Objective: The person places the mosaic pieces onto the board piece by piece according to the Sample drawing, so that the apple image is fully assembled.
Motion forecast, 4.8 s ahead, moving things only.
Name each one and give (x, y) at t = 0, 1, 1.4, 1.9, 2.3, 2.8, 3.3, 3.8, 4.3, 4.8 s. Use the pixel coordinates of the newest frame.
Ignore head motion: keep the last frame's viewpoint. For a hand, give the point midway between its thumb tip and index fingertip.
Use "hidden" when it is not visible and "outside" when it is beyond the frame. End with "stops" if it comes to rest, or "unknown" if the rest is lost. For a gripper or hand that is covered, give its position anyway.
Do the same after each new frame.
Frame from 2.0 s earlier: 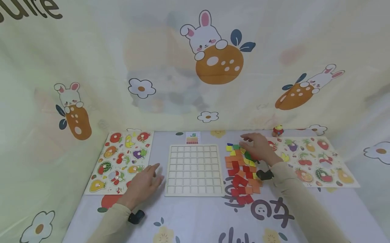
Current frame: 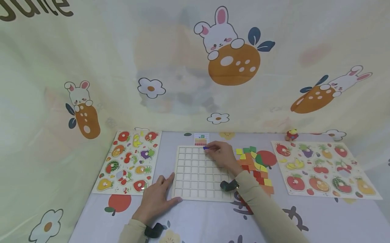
blue semicircle mosaic piece: (206, 148) (195, 157) stops
green quarter-circle mosaic piece: (259, 159) (259, 159) (259, 159) (259, 159) (259, 159) (259, 159) (259, 159) (259, 159) (259, 156) (257, 142)
right hand: (211, 148) (201, 157) (201, 157) (201, 156) (201, 156) (209, 149) (255, 143) (262, 156) (264, 154) (262, 140)

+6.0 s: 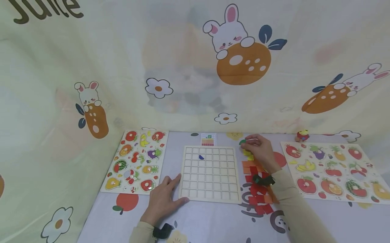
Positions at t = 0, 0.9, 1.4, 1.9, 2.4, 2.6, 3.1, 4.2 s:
green quarter-circle mosaic piece: (243, 142) (220, 145) (210, 150) stops
right hand: (248, 140) (226, 144) (216, 149) (216, 150) (215, 150) (217, 148) (254, 142) (267, 145)

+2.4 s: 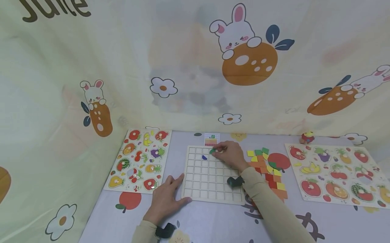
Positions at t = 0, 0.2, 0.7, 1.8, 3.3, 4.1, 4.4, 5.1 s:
green square mosaic piece: (266, 151) (266, 151) hidden (266, 152) (228, 145) (219, 151) stops
right hand: (219, 150) (220, 148) (258, 143) (271, 147) (235, 144) (225, 149) stops

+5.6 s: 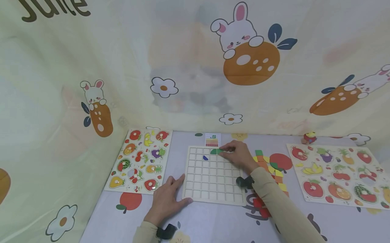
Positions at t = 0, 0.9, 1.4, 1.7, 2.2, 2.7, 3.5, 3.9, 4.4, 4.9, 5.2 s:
green quarter-circle mosaic piece: hidden hidden hidden (273, 164) (273, 165) (273, 163) (276, 156) (273, 153) (266, 150) (258, 148) (250, 149)
right hand: (225, 150) (226, 151) (244, 143) (267, 151) (275, 164) (275, 162) (278, 152) (276, 150) (271, 147) (263, 147) (253, 148)

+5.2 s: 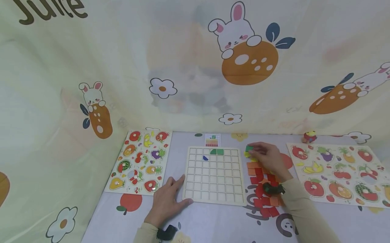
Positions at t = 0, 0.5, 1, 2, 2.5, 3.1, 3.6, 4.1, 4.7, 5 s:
green quarter-circle mosaic piece: (250, 148) (224, 155) (220, 158) stops
green square mosaic piece: (259, 153) (259, 153) (259, 153) (259, 153) (259, 153) (259, 153) (259, 153) (260, 152) (255, 145) (244, 146)
right hand: (253, 148) (230, 153) (226, 155) (227, 155) (226, 156) (233, 149) (262, 150) (263, 150) (258, 144) (249, 145)

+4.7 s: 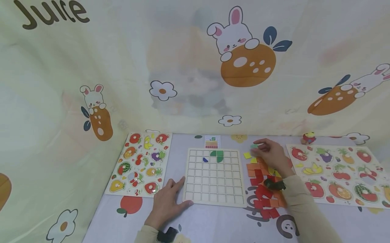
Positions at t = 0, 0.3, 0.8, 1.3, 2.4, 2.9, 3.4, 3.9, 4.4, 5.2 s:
green square mosaic piece: (254, 146) (243, 147) (227, 149) (215, 157) stops
right hand: (257, 145) (249, 146) (233, 148) (219, 157) (219, 158) (218, 158) (219, 158) (222, 156) (254, 149) (257, 157)

